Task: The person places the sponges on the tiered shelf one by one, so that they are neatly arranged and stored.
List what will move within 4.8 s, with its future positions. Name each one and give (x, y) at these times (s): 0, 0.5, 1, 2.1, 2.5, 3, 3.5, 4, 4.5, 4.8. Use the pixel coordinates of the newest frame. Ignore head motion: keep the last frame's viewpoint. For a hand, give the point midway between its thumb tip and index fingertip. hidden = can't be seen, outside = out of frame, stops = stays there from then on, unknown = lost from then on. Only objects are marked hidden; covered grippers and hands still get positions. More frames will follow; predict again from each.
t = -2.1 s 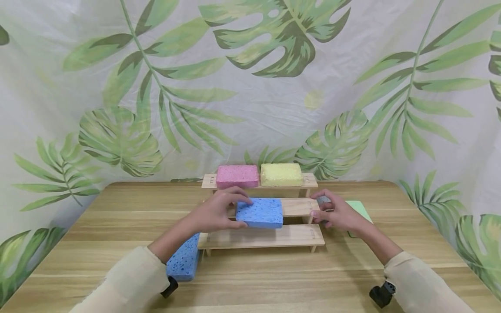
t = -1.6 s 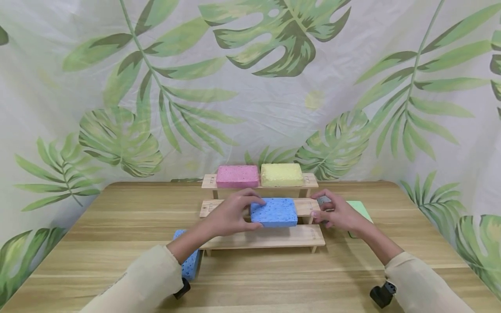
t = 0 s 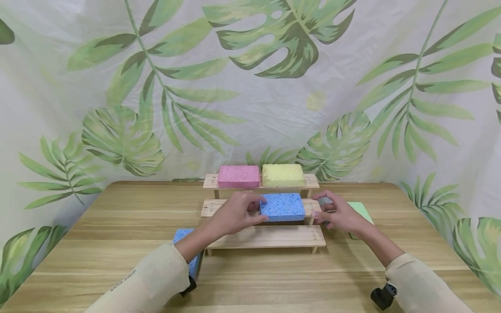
blue sponge: (184, 239) (184, 239) (184, 239) (184, 239) (184, 239) (184, 239) (184, 239) (178, 256) (169, 242) (170, 243)
left hand: (259, 211) (261, 207) (262, 204) (253, 202) (228, 204) (196, 210) (181, 227) (177, 231) (169, 217) (171, 226)

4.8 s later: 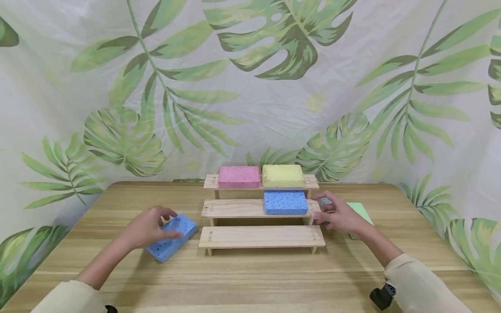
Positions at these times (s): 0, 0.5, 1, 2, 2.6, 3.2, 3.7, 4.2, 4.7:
blue sponge: (171, 238) (174, 232) (173, 226) (170, 220) (169, 214) (172, 211) (180, 211) (197, 211) (212, 210)
left hand: (172, 226) (169, 228) (161, 231) (156, 223) (154, 217) (155, 212) (160, 212) (176, 212) (192, 211)

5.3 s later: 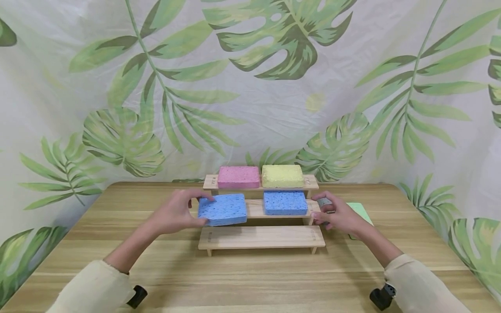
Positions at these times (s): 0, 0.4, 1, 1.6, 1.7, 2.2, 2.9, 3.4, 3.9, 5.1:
blue sponge: (222, 210) (232, 208) (238, 207) stops
left hand: (202, 211) (211, 209) (217, 211) (217, 210) (217, 209) (217, 206) (218, 205) (204, 205) stops

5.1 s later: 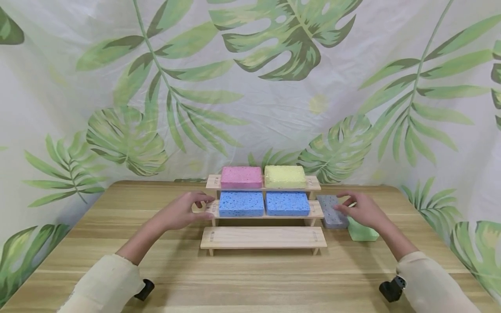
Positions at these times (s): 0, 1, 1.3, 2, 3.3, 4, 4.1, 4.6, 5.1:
gray sponge: (332, 211) (331, 210) (330, 209) (330, 209) (348, 202) (332, 211) (327, 214) (309, 221) (293, 229)
right hand: (324, 201) (319, 214) (320, 211) (321, 210) (344, 207) (331, 216) (326, 218) (311, 223) (294, 232)

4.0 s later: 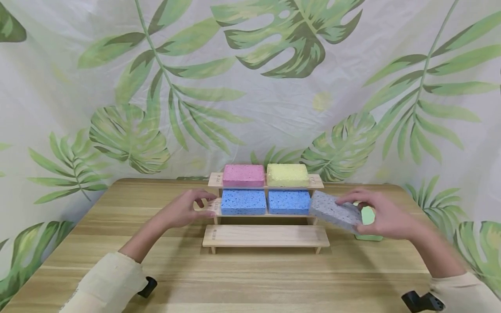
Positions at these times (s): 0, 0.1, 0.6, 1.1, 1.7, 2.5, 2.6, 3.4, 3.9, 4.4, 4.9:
gray sponge: (336, 212) (331, 215) (312, 223) (295, 229) (276, 241) (264, 244) (264, 244) (257, 243) (251, 238) stops
right hand: (334, 215) (329, 217) (313, 222) (297, 231) (277, 241) (265, 246) (265, 246) (259, 245) (254, 241) stops

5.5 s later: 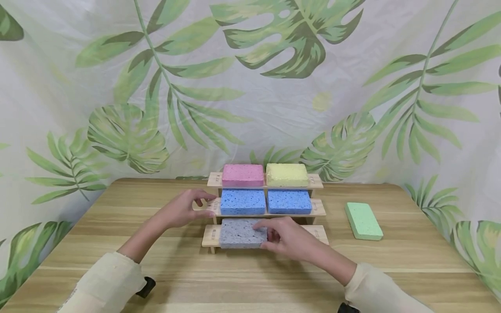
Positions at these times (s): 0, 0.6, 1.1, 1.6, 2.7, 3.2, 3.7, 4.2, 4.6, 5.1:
green sponge: (364, 221) (364, 221) (364, 221) (364, 221) (364, 221) (364, 221) (363, 221) (361, 218) (355, 213) (348, 207)
right hand: (248, 236) (243, 233) (243, 233) (261, 234) (329, 217) (348, 215) (347, 218) (347, 219) (348, 217) (343, 214)

